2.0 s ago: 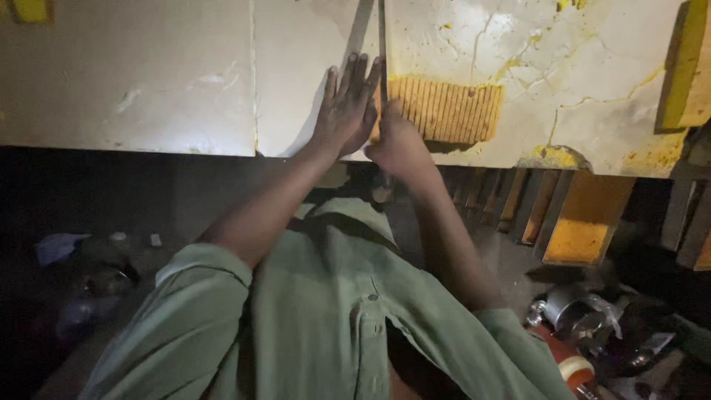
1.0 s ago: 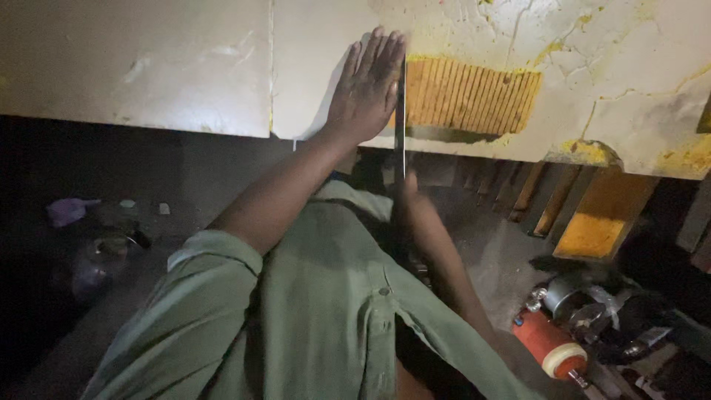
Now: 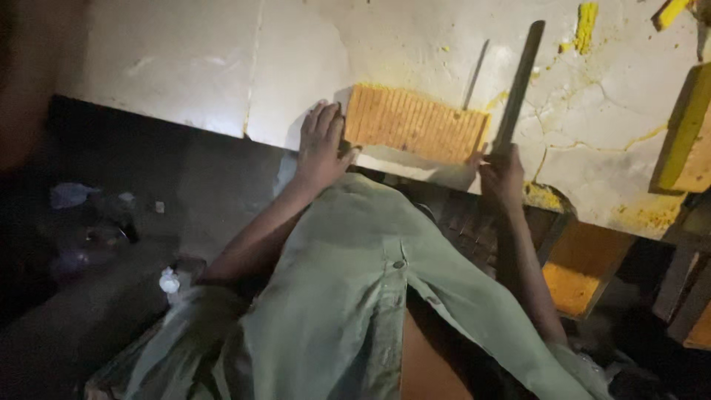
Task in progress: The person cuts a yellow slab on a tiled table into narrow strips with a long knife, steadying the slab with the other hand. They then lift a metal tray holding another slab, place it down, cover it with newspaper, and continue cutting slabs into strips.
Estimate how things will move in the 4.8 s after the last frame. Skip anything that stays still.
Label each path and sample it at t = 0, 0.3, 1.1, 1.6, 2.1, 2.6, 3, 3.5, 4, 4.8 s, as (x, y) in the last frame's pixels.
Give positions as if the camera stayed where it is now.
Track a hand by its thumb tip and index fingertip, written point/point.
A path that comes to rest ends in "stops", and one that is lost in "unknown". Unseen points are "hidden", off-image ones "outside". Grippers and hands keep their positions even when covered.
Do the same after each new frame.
long dark-bladed knife: (519, 91) (444, 39) outside (596, 93) (536, 211) (636, 263) (619, 255) (608, 186) (516, 223) (479, 118)
rectangular yellow cake slab: (416, 124) (361, 71) outside stops
rectangular yellow cake slab: (690, 129) (690, 129) (690, 129) (690, 129) (690, 129) (707, 138) (655, 123) (518, 118) (452, 108) (412, 134)
left hand: (353, 152)/(341, 120) (303, 91)/(285, 55) (235, 26)/outside (298, 84)/(271, 45) (526, 199)/(557, 181) outside (672, 164)/(695, 147) (520, 149)/(534, 89) (486, 172)/(523, 140) (463, 151)/(477, 114)
right hand: (485, 166)/(496, 155) (428, 111)/(434, 104) (331, 36)/(339, 12) (563, 145)/(575, 141) (518, 258)/(528, 253) (613, 291)/(618, 293) (597, 286)/(597, 288) (587, 241)/(594, 235) (496, 251)/(506, 238) (455, 186)/(473, 170)

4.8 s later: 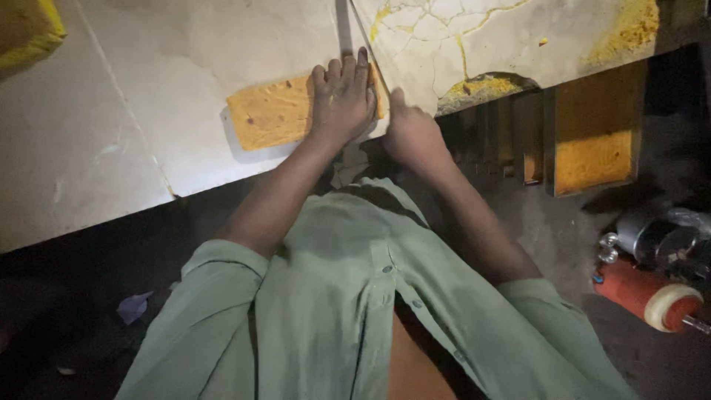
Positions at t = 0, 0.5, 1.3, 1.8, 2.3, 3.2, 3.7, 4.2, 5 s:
long dark-bladed knife: (371, 50) (378, 103) (368, 84) (389, 126) (360, 67) (367, 85) (387, 129) (340, 41) (340, 63)
left hand: (371, 92)/(358, 49) (371, 96)/(356, 52) (359, 98)/(349, 57) (367, 94)/(350, 56) (362, 90)/(344, 51) (360, 90)/(340, 50) (355, 97)/(338, 59) (349, 90)/(330, 50) (343, 86)/(323, 52)
right hand: (392, 128)/(399, 103) (395, 175)/(399, 160) (399, 164)/(402, 132) (409, 202)/(409, 163) (382, 146)/(387, 114) (394, 164)/(394, 128) (410, 222)/(415, 172) (362, 127)/(367, 87) (360, 148)/(367, 106)

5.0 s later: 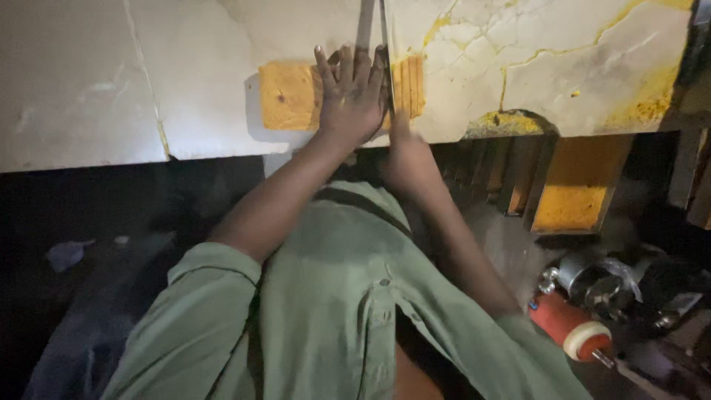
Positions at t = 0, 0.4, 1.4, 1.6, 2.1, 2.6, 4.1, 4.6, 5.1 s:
long dark-bladed knife: (389, 61) (386, 78) (376, 65) (392, 140) (374, 81) (364, 35) (352, 69) (347, 37) (352, 79)
left hand: (385, 85)/(376, 45) (386, 94)/(374, 47) (372, 87)/(362, 43) (369, 97)/(361, 53) (369, 88)/(355, 45) (358, 87)/(350, 40) (349, 86)/(335, 42) (341, 85)/(329, 38) (342, 94)/(325, 46)
right hand: (385, 153)/(403, 112) (387, 174)/(403, 136) (381, 166)/(389, 121) (400, 221)/(406, 181) (380, 175)/(392, 132) (368, 132)/(381, 97) (364, 163)/(373, 137) (356, 141)/(368, 105) (363, 169)/(375, 138)

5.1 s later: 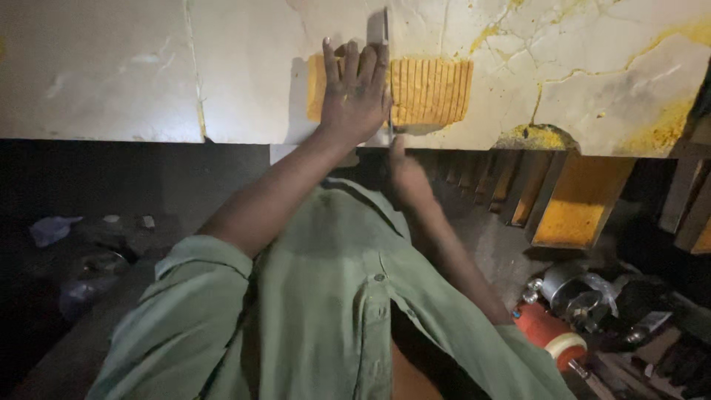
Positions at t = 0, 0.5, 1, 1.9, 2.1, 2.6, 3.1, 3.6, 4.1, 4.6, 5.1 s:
long dark-bladed knife: (390, 78) (395, 133) (382, 74) (377, 111) (375, 50) (379, 120) (370, 105) (354, 27) (360, 56) (358, 112) (350, 119)
left hand: (386, 93)/(377, 43) (379, 89)/(373, 43) (374, 86)/(370, 38) (364, 83)/(358, 38) (367, 77)/(363, 29) (363, 89)/(358, 40) (359, 79)/(352, 35) (350, 81)/(346, 31) (352, 78)/(342, 32) (347, 89)/(338, 38) (342, 78)/(332, 30)
right hand: (391, 169)/(406, 139) (391, 214)/(399, 180) (368, 178)/(395, 131) (368, 210)/(391, 169) (370, 154)/(386, 114) (386, 179)/(387, 203) (359, 208)/(383, 159) (351, 127)/(362, 90) (356, 157)/(373, 121) (356, 200)/(368, 174) (336, 213)/(358, 157)

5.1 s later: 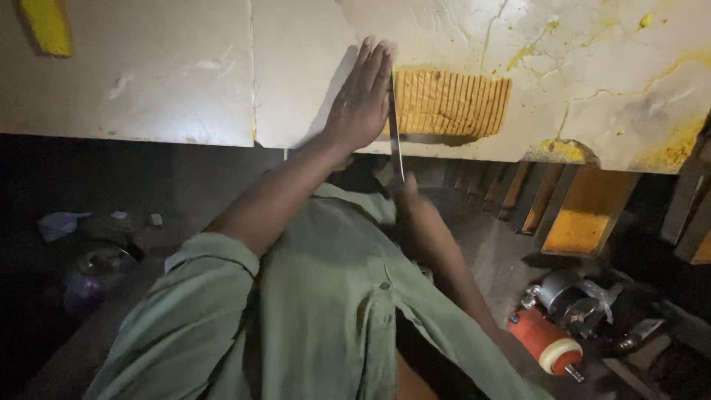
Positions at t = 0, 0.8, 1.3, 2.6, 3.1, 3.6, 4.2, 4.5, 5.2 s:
long dark-bladed knife: (397, 131) (389, 129) (381, 94) (366, 106) (467, 85) (523, 53) outside outside outside
rectangular yellow cake slab: (437, 102) (437, 102) (437, 102) (437, 102) (436, 98) (455, 102) (211, 21) outside outside
left hand: (388, 91)/(386, 48) (379, 95)/(377, 50) (375, 90)/(375, 47) (362, 95)/(353, 52) (348, 79)/(333, 63) (420, 74)/(436, 15) (248, 96)/(156, 45) (151, 29)/outside (244, 89)/(191, 59)
right hand: (378, 220)/(402, 167) (380, 220)/(396, 184) (379, 183)/(384, 153) (360, 189)/(376, 165) (425, 172)/(447, 150) (502, 139)/(513, 125) (329, 38)/(314, 2) outside (497, 60)/(496, 50)

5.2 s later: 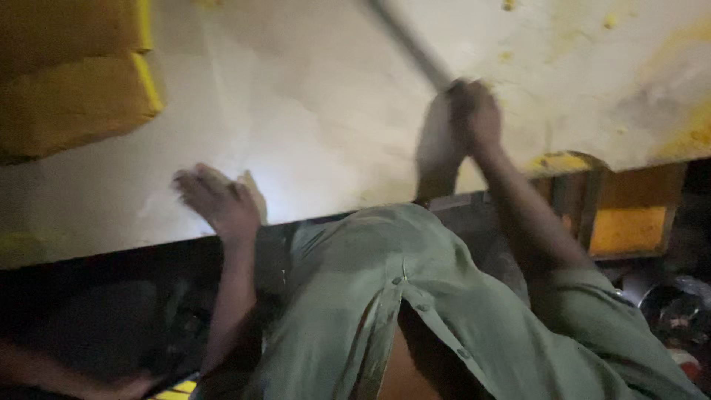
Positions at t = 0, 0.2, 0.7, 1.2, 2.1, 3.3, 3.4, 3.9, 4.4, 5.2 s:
long dark-bladed knife: (411, 44) (594, 48) (582, 153) (601, 112) outside stops
metal tray holding a yellow slab: (633, 213) (633, 213) (633, 213) (633, 213) (644, 223) (575, 206) (584, 154) (434, 101) (419, 106) (448, 92)
left hand: (240, 176)/(194, 165) (358, 201)/(323, 172) (545, 167)/(575, 144) outside (599, 118)/(601, 81) (497, 212)/(517, 169) (425, 175)/(442, 141) (433, 169)/(426, 136) (437, 173)/(456, 131) (350, 77)/(320, 49)
right hand: (457, 94)/(454, 86) (589, 79)/(598, 76) (575, 216)/(583, 207) (623, 171)/(633, 158) (602, 200)/(613, 197) (659, 235)/(666, 226) (588, 213)/(592, 200) (516, 150)/(522, 149) outside (626, 71)/(624, 65)

